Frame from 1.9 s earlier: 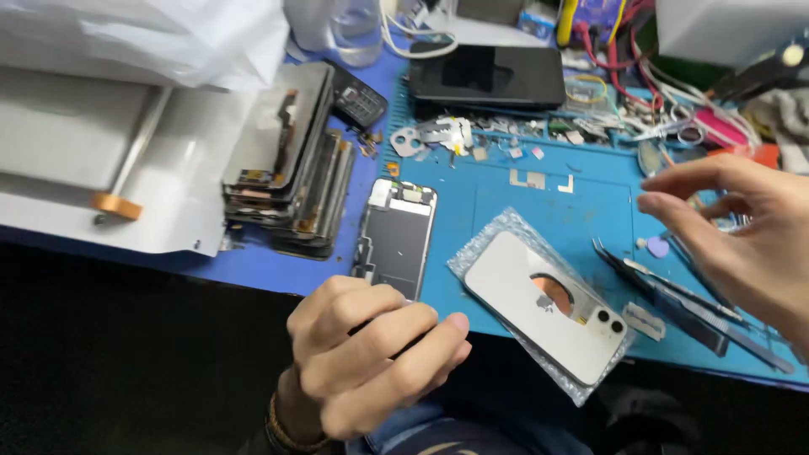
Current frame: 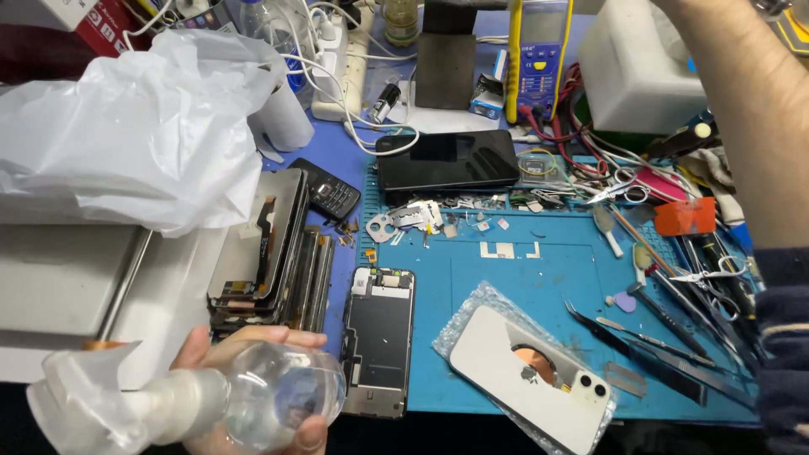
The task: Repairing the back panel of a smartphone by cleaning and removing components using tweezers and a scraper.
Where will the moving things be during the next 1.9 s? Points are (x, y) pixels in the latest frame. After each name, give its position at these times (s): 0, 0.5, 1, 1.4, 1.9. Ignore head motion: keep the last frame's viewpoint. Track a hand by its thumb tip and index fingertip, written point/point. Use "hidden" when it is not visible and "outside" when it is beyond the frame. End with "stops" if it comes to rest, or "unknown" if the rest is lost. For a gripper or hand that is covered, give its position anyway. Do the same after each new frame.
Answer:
clear spray bottle: (227, 398) (228, 392) (237, 411) (490, 451) outside
left hand: (233, 357)/(260, 334) (192, 333)/(270, 337) (306, 412)/(254, 346) outside/(398, 407) outside

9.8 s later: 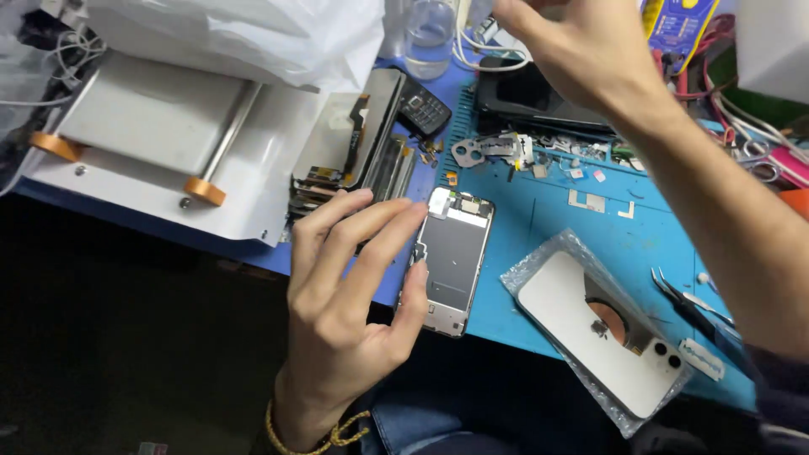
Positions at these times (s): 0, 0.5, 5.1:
clear spray bottle: (430, 38) (457, 10) hidden
left hand: (416, 264)/(418, 209) (188, 337)/(301, 205) (463, 363)/(425, 344)
right hand: (503, 12)/(515, 8) outside (791, 305)/(802, 296)

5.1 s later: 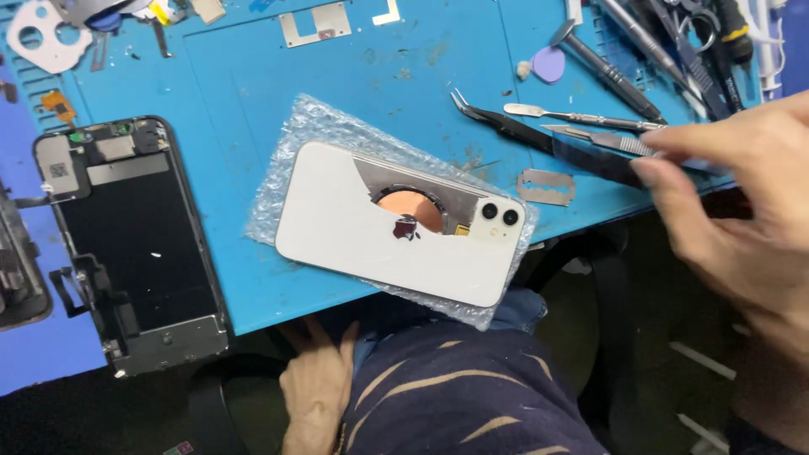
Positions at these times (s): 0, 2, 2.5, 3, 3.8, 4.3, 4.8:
white iPhone with broken back glass: (401, 225) (414, 256) (418, 255) (420, 256) (425, 261) (430, 251) (430, 251)
bubble wrap sheet: (391, 212) (391, 212) (399, 225) (417, 230) (423, 244) (420, 238) (420, 238)
steel scalpel with ribbed handle: (626, 144) hidden hidden (690, 192) (624, 172) stops
steel scalpel with pointed blade: hidden hidden hidden hidden (749, 84) (756, 126) (552, 279)
left hand: (354, 333)/(309, 329) (484, 363)/(498, 348) (476, 347)/(492, 341) (491, 345)/(506, 340) (510, 377)/(523, 359) (518, 378)/(532, 366) (418, 347)/(417, 312)

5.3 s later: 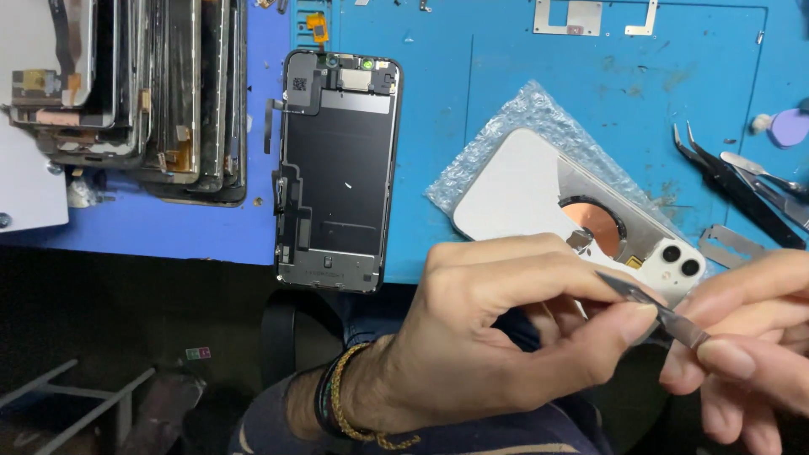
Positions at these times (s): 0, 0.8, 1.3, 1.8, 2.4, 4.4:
white iPhone with broken back glass: (575, 230) (599, 232) (601, 246) (585, 242) (588, 230) (607, 229)
bubble wrap sheet: (562, 221) (562, 221) (562, 221) (575, 224) (566, 210) (502, 170)
steel scalpel with pointed blade: (683, 330) (689, 201) (656, 202) (708, 204) (650, 212) hidden
left hand: (634, 327)/(628, 307) (573, 226)/(506, 79) (521, 205)/(518, 69) (502, 261)/(458, 148) (543, 250)/(474, 103) (482, 179)/(459, 141)
right hand: (730, 340)/(718, 309) (690, 256)/(688, 238) (685, 241)/(679, 199) (734, 241)/(730, 208) (693, 234)/(677, 198) unknown

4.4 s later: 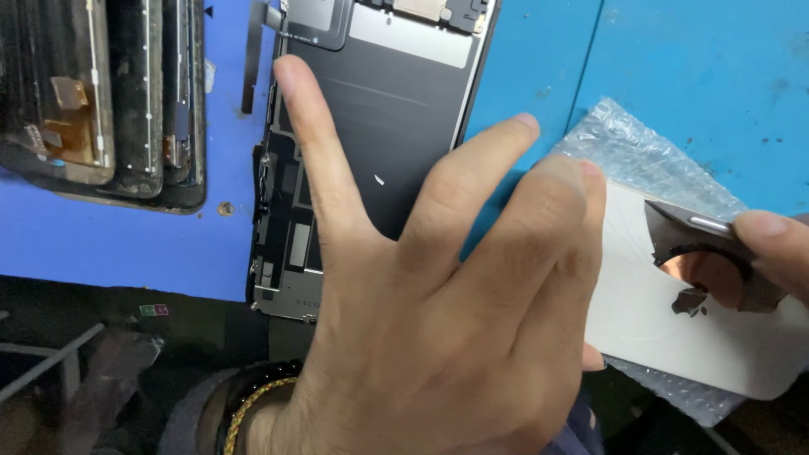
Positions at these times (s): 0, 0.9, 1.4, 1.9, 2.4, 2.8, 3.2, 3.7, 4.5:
steel scalpel with pointed blade: hidden (718, 229) (709, 229) (719, 235) (704, 230) (697, 229) (697, 227) (684, 227) (692, 218)
left hand: (609, 259)/(582, 190) (588, 237)/(583, 192) (591, 247)/(579, 189) (613, 272)/(581, 181) (621, 304)/(580, 189) (610, 293)/(577, 194) (586, 258)/(581, 200) (619, 307)/(583, 197) (626, 301)/(585, 199)

